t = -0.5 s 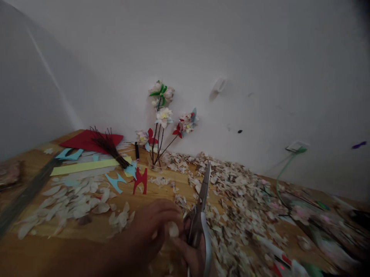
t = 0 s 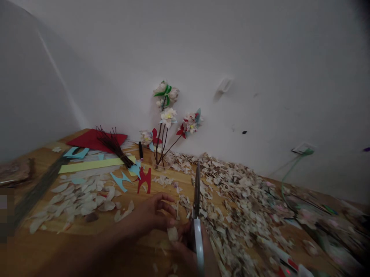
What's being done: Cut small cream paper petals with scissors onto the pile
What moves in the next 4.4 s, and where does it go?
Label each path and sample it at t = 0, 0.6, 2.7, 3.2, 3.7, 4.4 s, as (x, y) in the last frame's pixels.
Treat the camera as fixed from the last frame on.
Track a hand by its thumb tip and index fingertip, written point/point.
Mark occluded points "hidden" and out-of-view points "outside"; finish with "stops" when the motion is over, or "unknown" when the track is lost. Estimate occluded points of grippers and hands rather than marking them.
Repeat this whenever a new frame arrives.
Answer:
silver scissors: (197, 214) (197, 211) (228, 211) (219, 205) stops
left hand: (178, 223)/(174, 202) (128, 176)/(128, 165) outside/(218, 265) outside/(205, 257) (203, 221)/(204, 212) (197, 220)/(199, 218)
right hand: (173, 240)/(182, 232) (176, 234)/(185, 229) (224, 218)/(224, 217) (214, 224)/(221, 218) unknown

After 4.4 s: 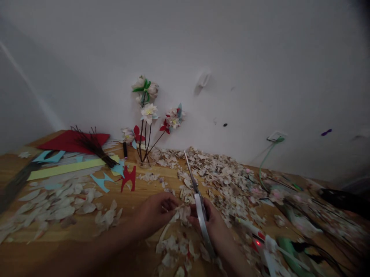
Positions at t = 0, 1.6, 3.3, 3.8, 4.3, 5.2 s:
silver scissors: (197, 192) (154, 227) (175, 210) (183, 225) (129, 237) (149, 218)
thin cream paper scrap: (182, 211) (134, 256) outside hidden hidden hidden
large cream paper piece: hidden hidden (154, 240) (172, 258) (120, 262) (126, 244)
left hand: (177, 211)/(180, 209) (130, 258)/(123, 260) outside/(95, 274) outside (113, 271)/(121, 250) (119, 245)/(121, 229)
right hand: (187, 216)/(192, 204) (142, 254)/(154, 236) (159, 233)/(171, 225) (176, 257)/(185, 242) (119, 261)/(127, 262) (126, 252)/(138, 238)

